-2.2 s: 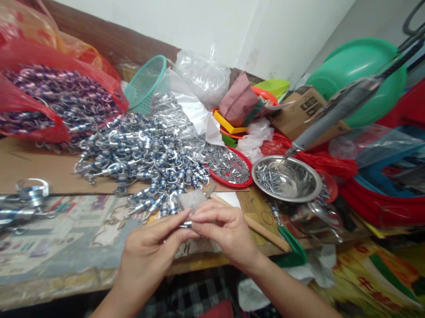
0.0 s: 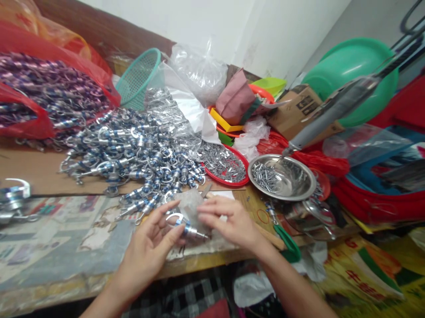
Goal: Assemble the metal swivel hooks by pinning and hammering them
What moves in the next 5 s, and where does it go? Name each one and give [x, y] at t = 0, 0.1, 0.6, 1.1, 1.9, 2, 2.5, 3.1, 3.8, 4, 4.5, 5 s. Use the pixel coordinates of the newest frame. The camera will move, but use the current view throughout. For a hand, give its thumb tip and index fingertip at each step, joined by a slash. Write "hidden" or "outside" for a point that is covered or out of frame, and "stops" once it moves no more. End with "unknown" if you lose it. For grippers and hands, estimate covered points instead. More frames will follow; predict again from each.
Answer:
wooden-handled hammer: [259, 229] [259, 229] [259, 229] [259, 229] [259, 229] [259, 229] [238, 211] [245, 237] [238, 219] stops
left hand: [187, 222]/[179, 201] [185, 219]/[178, 199] [185, 219]/[176, 195] [184, 220]/[177, 195] [185, 221]/[177, 196] [184, 221]/[177, 196] [184, 221]/[177, 197] [185, 221]/[178, 195] [186, 226]/[192, 224] [186, 227]/[192, 222] [185, 227]/[192, 216] [189, 230]/[192, 233]
right hand: [205, 204]/[199, 200] [227, 179]/[217, 173] [230, 171]/[223, 168] [192, 214]/[186, 216] [181, 218]/[174, 220] [183, 214]/[175, 213] [226, 210]/[225, 202] [218, 223]/[203, 203] [233, 176]/[226, 174] [233, 171]/[226, 172] [189, 223]/[184, 233] [205, 244]/[191, 241]

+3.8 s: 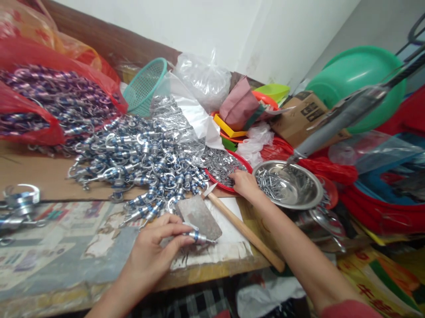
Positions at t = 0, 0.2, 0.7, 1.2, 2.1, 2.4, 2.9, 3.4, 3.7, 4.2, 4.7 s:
blue and silver swivel hook: [196, 235] [196, 237] [189, 233] [195, 237] [192, 241] [190, 244] [188, 241] [186, 242] [184, 240] [187, 241] [188, 244]
wooden-handled hammer: [243, 228] [243, 228] [243, 228] [243, 228] [243, 228] [243, 228] [243, 228] [243, 228] [243, 228] [238, 224] [257, 260]
left hand: [190, 235]/[196, 233] [190, 237]/[196, 231] [190, 236]/[196, 225] [194, 240]/[196, 243] [193, 242]/[190, 217] [194, 237]/[188, 209] [190, 237]/[186, 203] [189, 238]/[187, 205] [191, 239]/[187, 206] [190, 237]/[187, 205] [191, 238]/[185, 202]
right hand: [237, 182]/[230, 180] [237, 178]/[230, 178] [193, 233]/[188, 243] [209, 256]/[195, 252] [207, 225]/[201, 223] [236, 183]/[230, 181] [212, 208]/[209, 211] [194, 246]/[187, 237] [197, 253]/[187, 243] [227, 218]/[226, 213] [245, 257]/[223, 233]

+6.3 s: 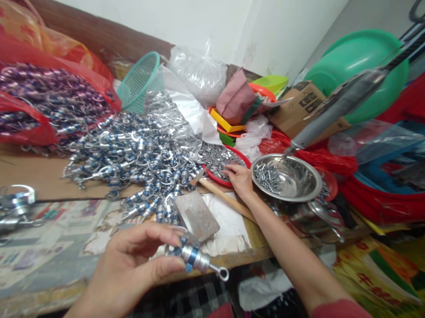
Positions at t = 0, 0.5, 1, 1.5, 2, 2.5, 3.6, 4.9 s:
blue and silver swivel hook: [193, 257] [197, 254] [201, 251] [192, 241] [196, 235] [196, 241] [187, 233] [187, 236]
right hand: [224, 171]/[222, 167] [230, 171]/[227, 165] [217, 187]/[224, 178] [203, 238]/[202, 230] [212, 257]/[194, 252] [201, 248]/[193, 241] [235, 172]/[229, 171] [220, 206]/[219, 196]

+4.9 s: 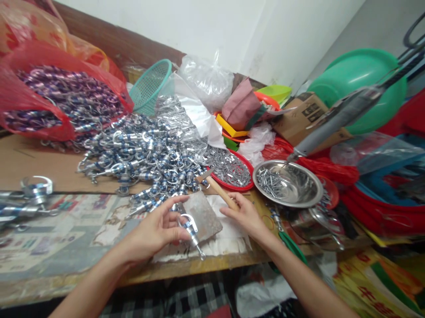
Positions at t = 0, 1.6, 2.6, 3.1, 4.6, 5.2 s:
wooden-handled hammer: [234, 205] [253, 226] stops
blue and silver swivel hook: hidden [120, 178] [190, 223] [193, 225] [193, 230] [187, 234]
left hand: [191, 234]/[187, 200] [130, 181]/[126, 179] [190, 221]/[180, 187] [192, 227]/[196, 210] [193, 218]/[195, 228] [188, 226]/[192, 233]
right hand: [222, 207]/[222, 197] [222, 177]/[222, 173] [196, 213]/[201, 204] [194, 219]/[205, 208] [215, 244]/[200, 230] [208, 247]/[193, 237]

